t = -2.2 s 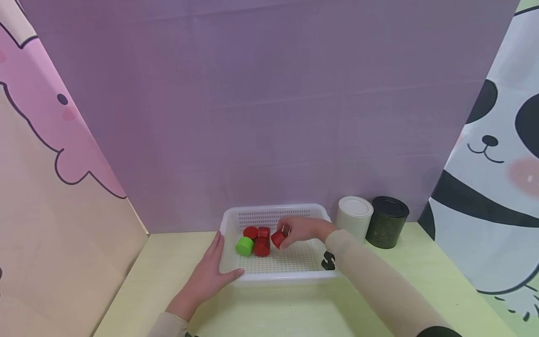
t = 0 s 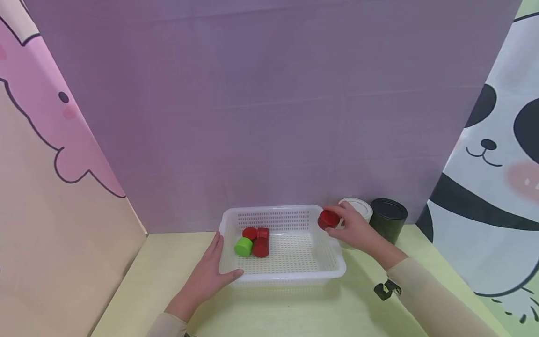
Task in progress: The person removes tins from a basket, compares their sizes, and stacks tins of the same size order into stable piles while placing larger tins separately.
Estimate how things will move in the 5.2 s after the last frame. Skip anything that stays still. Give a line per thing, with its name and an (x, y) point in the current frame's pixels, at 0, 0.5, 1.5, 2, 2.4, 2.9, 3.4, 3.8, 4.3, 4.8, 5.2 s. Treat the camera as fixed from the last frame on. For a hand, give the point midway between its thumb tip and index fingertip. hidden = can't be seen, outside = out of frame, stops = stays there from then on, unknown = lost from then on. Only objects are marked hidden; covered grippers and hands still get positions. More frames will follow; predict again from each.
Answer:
small red tin: (328, 220) (343, 223) (364, 238) (363, 247) (363, 250) (362, 251) (362, 251) (362, 251) (359, 252) (359, 252) hidden
right hand: (333, 218) (346, 220) (366, 236) (368, 244) (368, 248) (368, 249) (367, 249) (366, 249) (368, 241) (357, 227) (334, 226)

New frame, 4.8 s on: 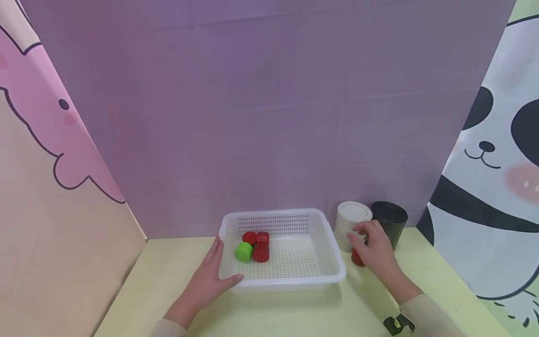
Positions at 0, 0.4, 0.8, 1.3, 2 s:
right hand: (357, 230) (334, 229) (312, 236) (295, 239) (278, 245)

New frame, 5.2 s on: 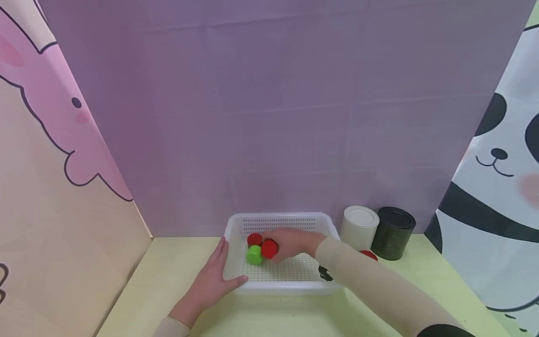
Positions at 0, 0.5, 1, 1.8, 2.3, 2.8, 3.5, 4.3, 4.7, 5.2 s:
small red tin: (269, 249) (283, 239) (299, 232) (337, 226) (357, 234) (368, 242) (372, 249) stops
right hand: (279, 252) (291, 240) (305, 231) (340, 223) (359, 229) (372, 237) (375, 245) stops

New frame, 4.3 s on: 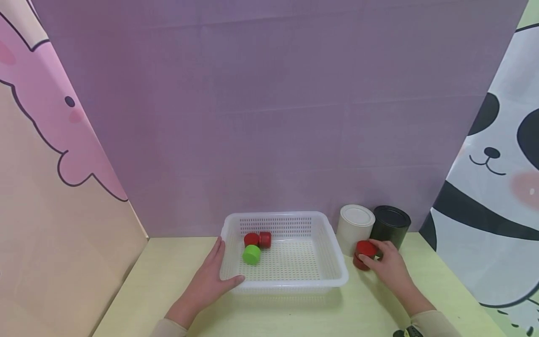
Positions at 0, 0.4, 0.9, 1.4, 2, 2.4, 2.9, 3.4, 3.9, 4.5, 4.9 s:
right hand: (370, 246) (371, 246) (372, 243) (365, 237) (341, 231) (326, 229) (307, 226) (295, 222) (283, 224) (274, 226) (273, 230)

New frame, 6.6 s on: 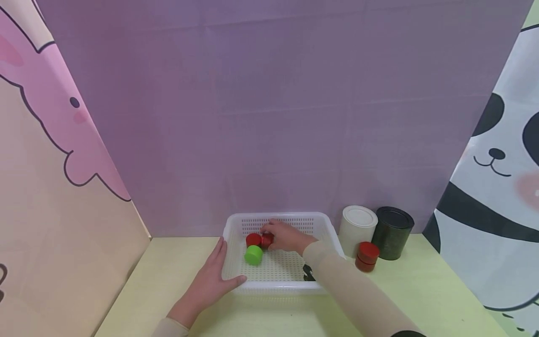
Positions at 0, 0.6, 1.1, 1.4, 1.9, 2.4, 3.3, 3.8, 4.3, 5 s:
small red tin: (267, 241) (270, 243) (271, 239) (272, 237) (274, 231) (285, 228) (306, 224) (318, 226) (329, 226) (344, 227)
right hand: (276, 240) (280, 243) (280, 238) (280, 235) (283, 231) (294, 227) (311, 226) (322, 226) (333, 224) (348, 225)

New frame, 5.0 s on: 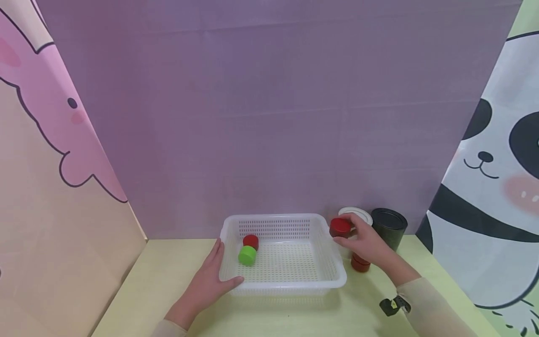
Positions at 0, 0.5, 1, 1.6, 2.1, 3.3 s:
small red tin: (340, 227) (353, 231) (362, 232) (366, 238) (367, 242) (367, 244)
right hand: (343, 226) (355, 228) (365, 229) (369, 236) (370, 239) (371, 240)

